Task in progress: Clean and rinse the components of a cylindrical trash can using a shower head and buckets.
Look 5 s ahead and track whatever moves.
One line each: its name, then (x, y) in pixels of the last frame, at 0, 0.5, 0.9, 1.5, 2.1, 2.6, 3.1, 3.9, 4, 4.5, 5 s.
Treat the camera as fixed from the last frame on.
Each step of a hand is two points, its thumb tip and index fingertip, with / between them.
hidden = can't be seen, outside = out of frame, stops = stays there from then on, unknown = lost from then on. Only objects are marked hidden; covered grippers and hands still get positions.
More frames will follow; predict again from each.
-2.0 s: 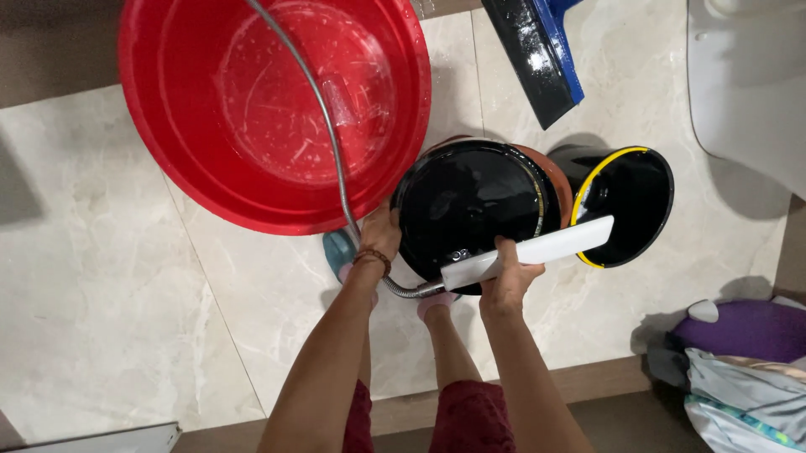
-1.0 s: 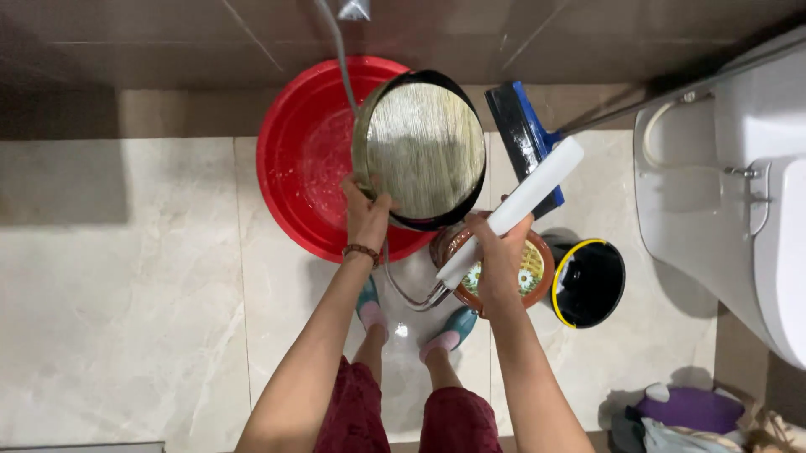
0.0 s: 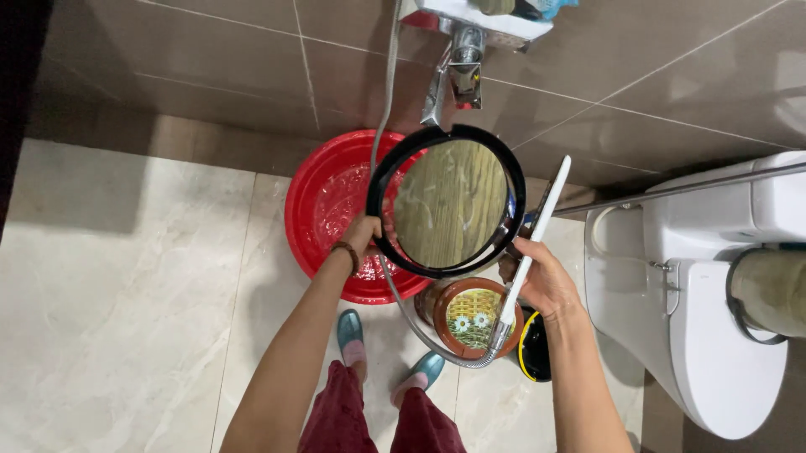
round wood-pattern trash can lid with black rim: (446, 201) (507, 221) (504, 209) (518, 205) (517, 207) (528, 208) (562, 180) (413, 215) (379, 214) (285, 133) (204, 82)
white handheld shower head with hose: (535, 239) (550, 222) (545, 217) (561, 213) (562, 215) (575, 214) (632, 227) (544, 202) (517, 194) (368, 147) (218, 104)
left hand: (380, 232)/(387, 203) (463, 136)/(444, 101) (472, 122)/(466, 118) (464, 117)/(460, 113) (462, 120)/(455, 120) (464, 203)/(431, 191) (512, 212)/(504, 200) (395, 264)/(376, 243) (370, 259)/(346, 251) (274, 188)/(228, 174) (209, 144)/(179, 118)
right hand: (521, 240)/(513, 240) (527, 225)/(535, 222) (520, 231)/(525, 215) (535, 227)/(537, 206) (536, 227)/(537, 207) (550, 226)/(552, 216) (598, 236)/(605, 227) (522, 227)/(545, 177) (497, 222)/(519, 173) (346, 194)/(369, 113) (198, 157)/(220, 63)

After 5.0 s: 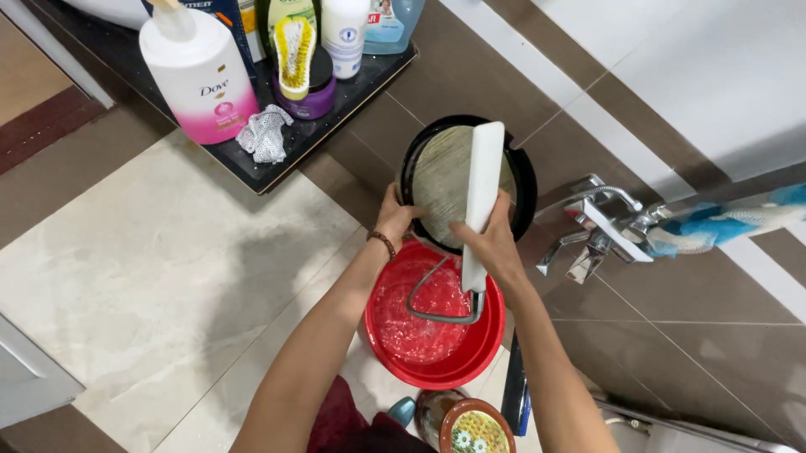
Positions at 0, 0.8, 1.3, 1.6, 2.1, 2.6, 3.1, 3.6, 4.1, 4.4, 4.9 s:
round wood-pattern trash can lid with black rim: (463, 184) (465, 168) (458, 155) (448, 158) (404, 166) (431, 157) (436, 165) (417, 145) (414, 157) (415, 158) (425, 140)
white handheld shower head with hose: (481, 205) (456, 186) (515, 226) (476, 166) (476, 159) (487, 147) (496, 190) (486, 178) (477, 179) (452, 144) (485, 139)
left hand: (428, 209)/(411, 183) (415, 196)/(400, 156) (422, 186)/(412, 139) (427, 177)/(421, 141) (403, 177)/(420, 156) (405, 195)/(421, 157) (391, 169)/(399, 171) (387, 175)/(377, 160) (387, 184)/(379, 158) (399, 185)/(397, 153) (396, 178)/(397, 153)
right hand: (456, 224)/(491, 186) (434, 207)/(466, 170) (490, 234)/(525, 216) (444, 182)/(482, 151) (445, 157)/(475, 152) (457, 152)/(489, 141) (467, 194)/(491, 181) (459, 189)/(494, 165) (452, 192)/(484, 160) (428, 165)/(465, 123) (456, 165)/(495, 125)

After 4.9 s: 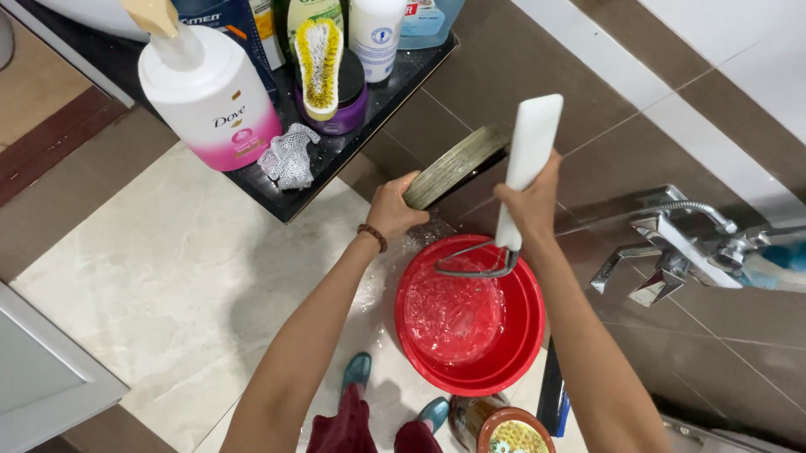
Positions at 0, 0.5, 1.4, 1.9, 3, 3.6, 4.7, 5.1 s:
round wood-pattern trash can lid with black rim: (457, 169) (438, 165) (448, 165) (441, 167) (447, 176) (447, 189) (538, 225) (561, 247)
white handheld shower head with hose: (528, 167) (486, 171) (539, 187) (524, 159) (476, 172) (524, 175) (558, 265) (620, 306)
left hand: (425, 213)/(425, 183) (428, 211)/(426, 179) (452, 210)/(450, 178) (448, 231)/(450, 224) (454, 245)/(469, 230) (440, 249)/(463, 239) (517, 247)/(519, 219) (551, 280)/(539, 245)
right hand: (494, 198)/(539, 149) (462, 204)/(496, 145) (507, 211)/(551, 162) (495, 185)/(533, 127) (452, 195)/(478, 140) (500, 185)/(540, 149) (518, 278)/(562, 258) (589, 301)/(633, 302)

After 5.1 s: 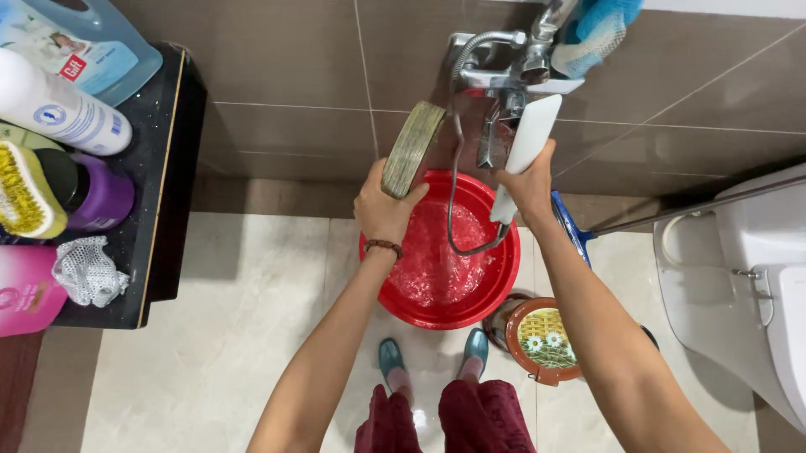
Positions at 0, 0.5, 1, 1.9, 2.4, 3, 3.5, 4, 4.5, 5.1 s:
round wood-pattern trash can lid with black rim: (413, 148) (440, 168) (504, 224) (751, 188) (740, 159) (768, 138) (740, 163) (773, 205) (709, 342) (698, 440)
white handheld shower head with hose: (525, 155) (554, 157) (641, 187) outside (744, 279) (728, 286) (752, 306) (767, 333) (774, 395) (643, 354)
left hand: (426, 187)/(394, 162) (459, 200)/(426, 183) (515, 249)/(478, 230) (700, 236)/(689, 178) (703, 211)/(688, 151) (709, 185)/(703, 114) (688, 163)/(672, 118) (688, 324)/(666, 213) (677, 385)/(682, 366) (593, 348)/(603, 331)
right hand: (496, 171)/(534, 142) (514, 173)/(548, 145) (585, 200)/(624, 171) outside/(762, 263) (770, 244)/(715, 248) (728, 227)/(710, 239) (721, 233)/(720, 278) (746, 268)/(740, 307) (736, 354)/(718, 360) outside

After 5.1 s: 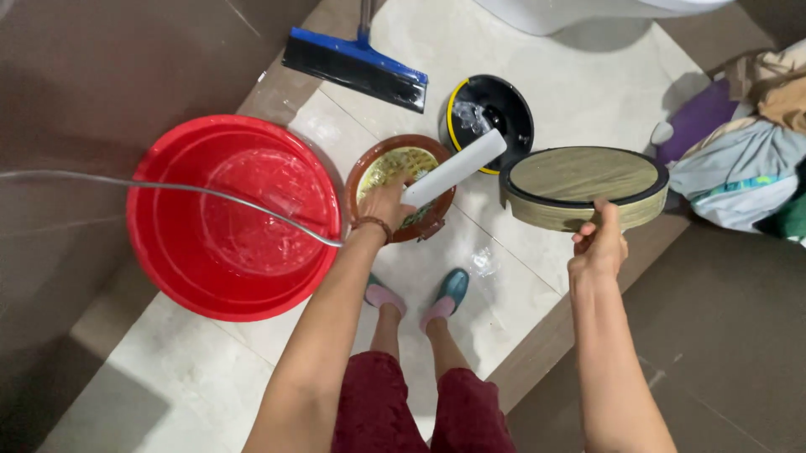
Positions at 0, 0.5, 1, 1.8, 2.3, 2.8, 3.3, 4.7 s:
round wood-pattern trash can lid with black rim: (584, 185) (588, 187) (582, 189) (569, 227) (684, 200) (798, 76) outside outside
white handheld shower head with hose: (453, 170) (441, 145) (431, 145) (406, 201) stops
left hand: (415, 208)/(412, 178) (410, 170)/(404, 150) (395, 173)/(399, 141) (479, 183)/(480, 197) (557, 151)/(537, 146) (589, 89)/outside outside outside
right hand: (602, 202)/(597, 214) (600, 220)/(595, 227) (597, 221)/(592, 236) (623, 281)/(618, 292) (805, 298)/(769, 305) outside outside outside

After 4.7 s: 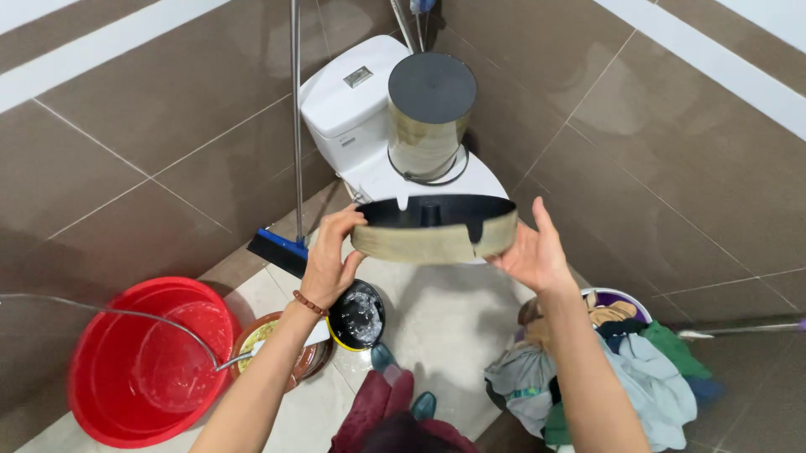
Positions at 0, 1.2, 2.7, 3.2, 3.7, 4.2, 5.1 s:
round wood-pattern trash can lid with black rim: (435, 228) (453, 194) (512, 167) (536, 131) (585, 10) (503, 31) (488, 74)
left hand: (361, 251)/(359, 218) (338, 244)/(322, 219) (450, 219)/(446, 200) (470, 197)/(462, 181) (534, 108)/(517, 108) (462, 71)/(448, 83) (447, 121)/(440, 127)
right hand: (534, 197)/(490, 209) (470, 178)/(458, 150) (512, 147)/(540, 145) (538, 120)/(562, 105) outside (505, 35)/outside (479, 129)/(466, 106)

